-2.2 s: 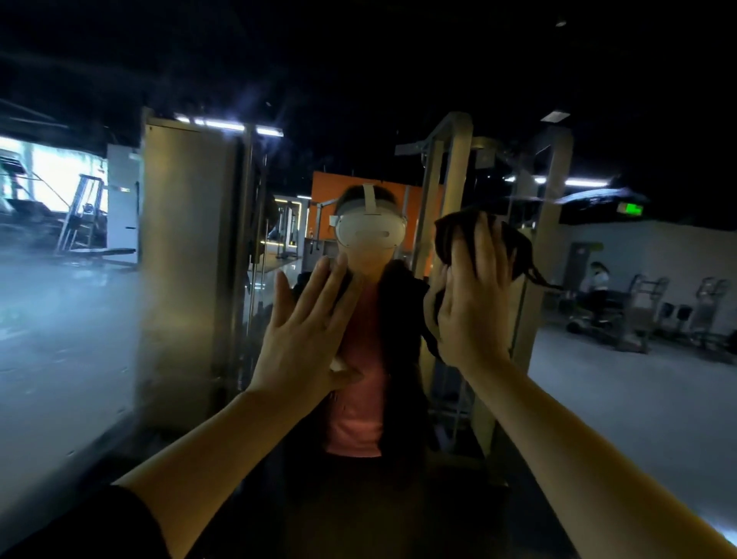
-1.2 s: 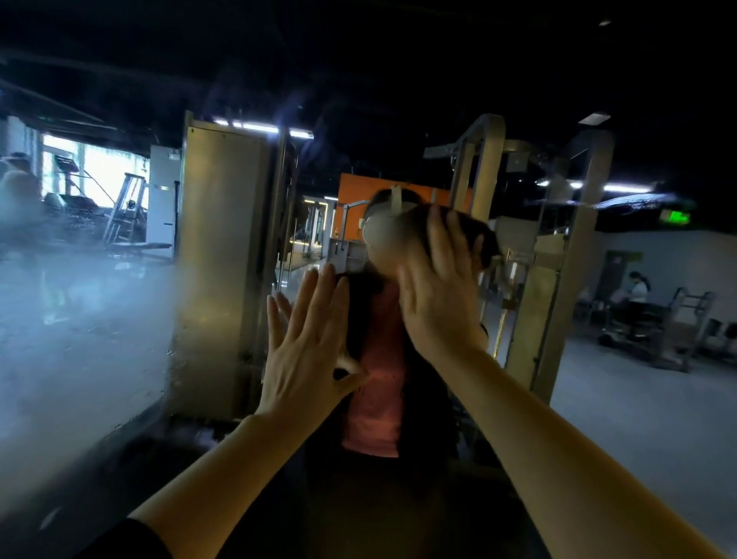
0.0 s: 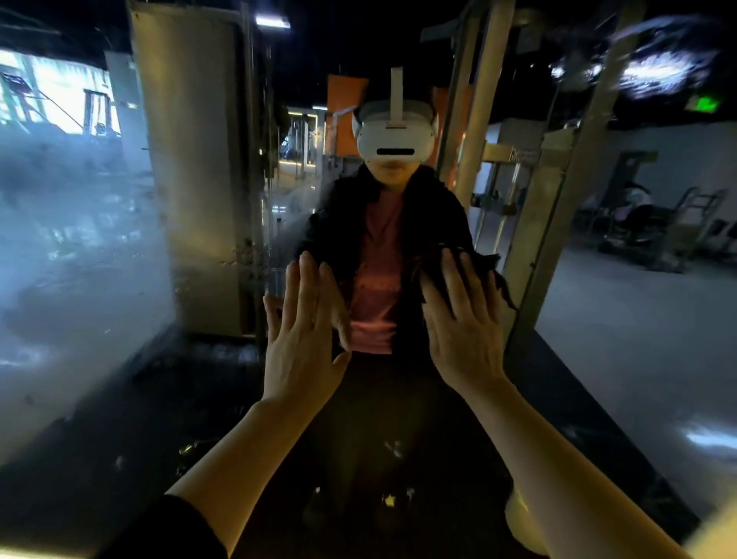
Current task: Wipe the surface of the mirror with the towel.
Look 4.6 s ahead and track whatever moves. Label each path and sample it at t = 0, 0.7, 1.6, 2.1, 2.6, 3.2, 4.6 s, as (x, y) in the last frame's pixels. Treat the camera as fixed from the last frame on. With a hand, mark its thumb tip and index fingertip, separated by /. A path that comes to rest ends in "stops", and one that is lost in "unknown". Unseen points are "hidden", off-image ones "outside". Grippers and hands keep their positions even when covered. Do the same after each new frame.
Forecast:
dark towel: (463, 286) (505, 322) (489, 366) (479, 368) (513, 412) (633, 445) (463, 327)
left hand: (352, 356)/(317, 265) (359, 400)/(335, 311) (377, 429)/(353, 343) (390, 433)/(373, 345) (449, 467)/(446, 378) (475, 479)/(476, 388) (328, 431)/(310, 354)
right hand: (430, 299)/(429, 263) (455, 329)/(480, 300) (480, 396)/(482, 360) (468, 394)/(468, 372) (509, 431)/(502, 416) (637, 449)/(643, 434) (441, 344)/(477, 318)

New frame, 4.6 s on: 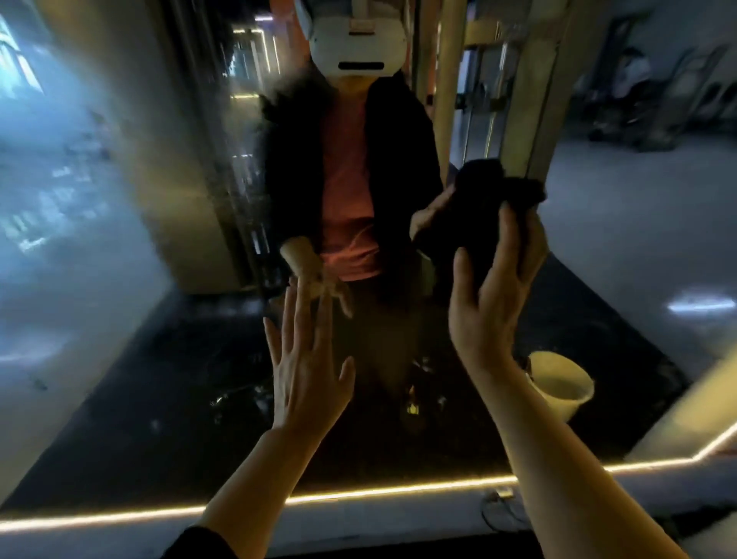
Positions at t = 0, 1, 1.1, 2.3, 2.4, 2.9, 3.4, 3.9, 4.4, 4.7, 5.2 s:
dark towel: (484, 225) (354, 127) (327, 194) outside outside outside outside outside (199, 5) (190, 48) (262, 146)
left hand: (352, 358)/(319, 286) (253, 265)/(199, 169) (247, 268)/(195, 169) (192, 103)/outside (215, 59)/outside (273, 35)/outside (150, 81)/outside (125, 134)/outside (157, 196)/outside (197, 228)/(72, 92) (196, 236)/(69, 100)
right hand: (461, 248)/(499, 212) (335, 174)/(339, 109) (317, 227)/(292, 169) outside outside outside outside outside (202, 53)/outside (180, 98)/(126, 43) (249, 184)/(210, 146)

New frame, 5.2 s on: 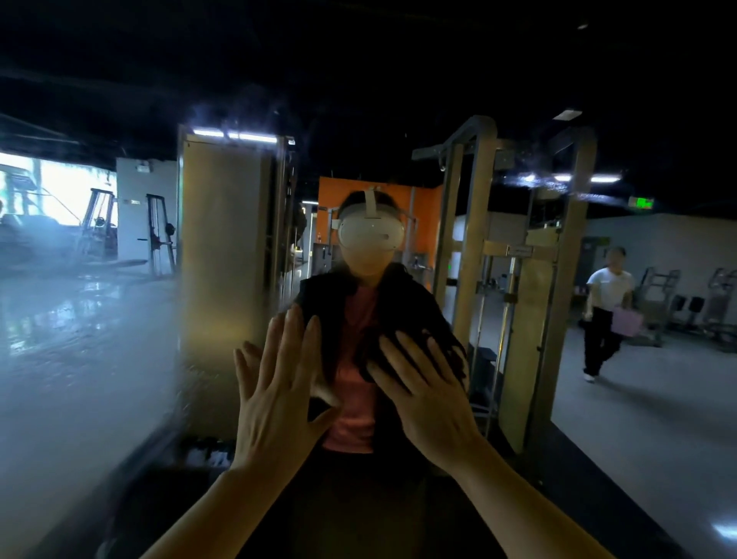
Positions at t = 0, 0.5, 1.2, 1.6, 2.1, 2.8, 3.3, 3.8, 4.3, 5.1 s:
dark towel: (415, 357) (458, 406) (441, 459) (464, 464) (474, 495) (522, 506) (510, 530) (537, 546) outside outside
left hand: (344, 419)/(307, 318) (353, 472)/(325, 367) (388, 508)/(385, 410) (410, 525)/(409, 428) (406, 531)/(409, 438) outside/(419, 470) outside/(408, 488) outside/(407, 505) outside/(423, 511) outside/(423, 520)
right hand: (397, 382)/(376, 351) (426, 416)/(431, 386) (415, 491)/(412, 447) (456, 515)/(459, 459) (476, 513)/(480, 493) (509, 520)/(539, 501) (502, 543)/(524, 521) outside/(567, 547) outside outside

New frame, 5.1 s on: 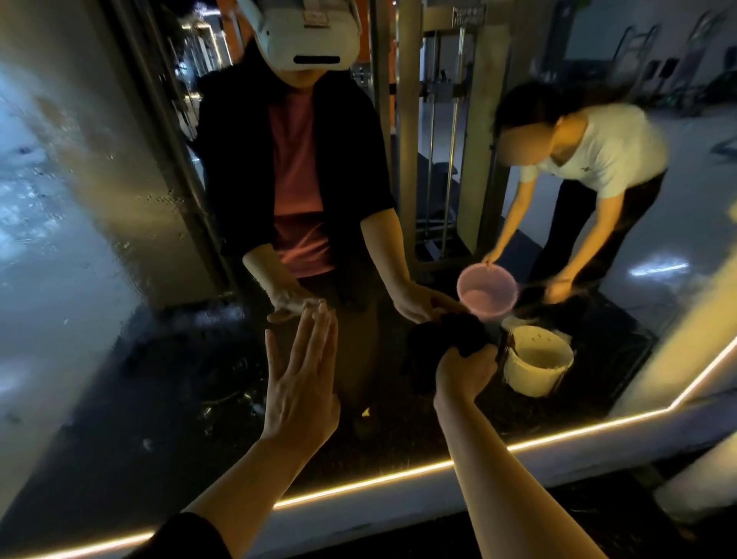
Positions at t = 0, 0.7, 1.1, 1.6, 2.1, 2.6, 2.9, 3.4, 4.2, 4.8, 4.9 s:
dark towel: (444, 343) (389, 368) (389, 352) (412, 332) (354, 278) (300, 315) (244, 311) (173, 286) (38, 124) (32, 156) (69, 99)
left hand: (324, 400)/(324, 319) (329, 407)/(326, 323) (321, 398)/(318, 318) (313, 392)/(304, 309) (273, 374)/(231, 300) (214, 397)/(134, 323) (184, 375)/(95, 304) (104, 318)/outside outside outside outside
right hand: (456, 350)/(475, 339) (401, 360)/(412, 353) (390, 355)/(399, 336) (411, 343)/(422, 322) (347, 297)/(345, 267) (309, 350)/(270, 325) (255, 332)/(212, 322) (207, 307)/(139, 280) (51, 167)/outside (46, 194)/outside (68, 137)/(61, 73)

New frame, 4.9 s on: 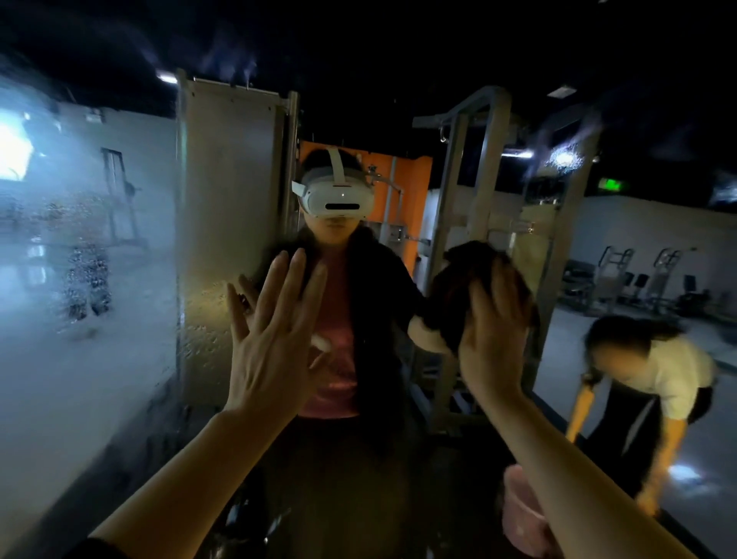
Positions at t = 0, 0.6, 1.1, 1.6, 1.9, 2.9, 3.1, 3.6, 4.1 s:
dark towel: (478, 288) (497, 233) (470, 197) (369, 241) (384, 247) (392, 320) (368, 410) (397, 438) (430, 463)
left hand: (328, 352)/(312, 266) (340, 325)/(315, 231) (317, 278)/(275, 181) (285, 334)/(237, 229) (271, 374)/(225, 275) (277, 436)/(237, 340) (279, 434)/(240, 340) (317, 469)/(284, 383) (343, 490)/(313, 405)
right hand: (469, 308)/(472, 273) (495, 248)/(494, 217) (464, 206)/(462, 178) (334, 268)/(338, 227) (381, 274)/(370, 238) (370, 336)/(357, 302) (370, 429)/(338, 414) (394, 453)/(364, 440) (417, 480)/(397, 456)

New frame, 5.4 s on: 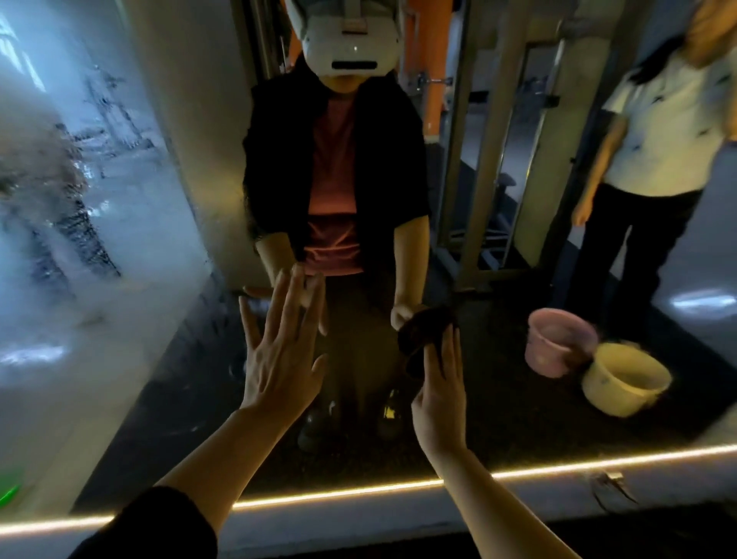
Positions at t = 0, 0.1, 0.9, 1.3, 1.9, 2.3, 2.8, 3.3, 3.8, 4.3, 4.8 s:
dark towel: (428, 340) (448, 318) (456, 350) (437, 338) (412, 296) (331, 255) (277, 242) (238, 270) (212, 264) (177, 253) (146, 164)
left hand: (325, 356)/(311, 279) (321, 357)/(314, 279) (321, 363)/(331, 300) (313, 367)/(321, 300) (249, 363)/(216, 291) (216, 368)/(165, 294) (193, 356)/(134, 280) (170, 330)/(83, 254) (158, 317)/(72, 250) (124, 267)/(33, 208) (71, 237)/outside
right hand: (426, 378)/(429, 326) (436, 354)/(454, 307) (450, 367)/(490, 340) (437, 355)/(478, 328) (398, 324)/(432, 281) (331, 303)/(325, 256) (285, 281)/(259, 244) (235, 291)/(217, 267) (215, 292)/(199, 275) (179, 268)/(168, 256) (160, 180)/(131, 157)

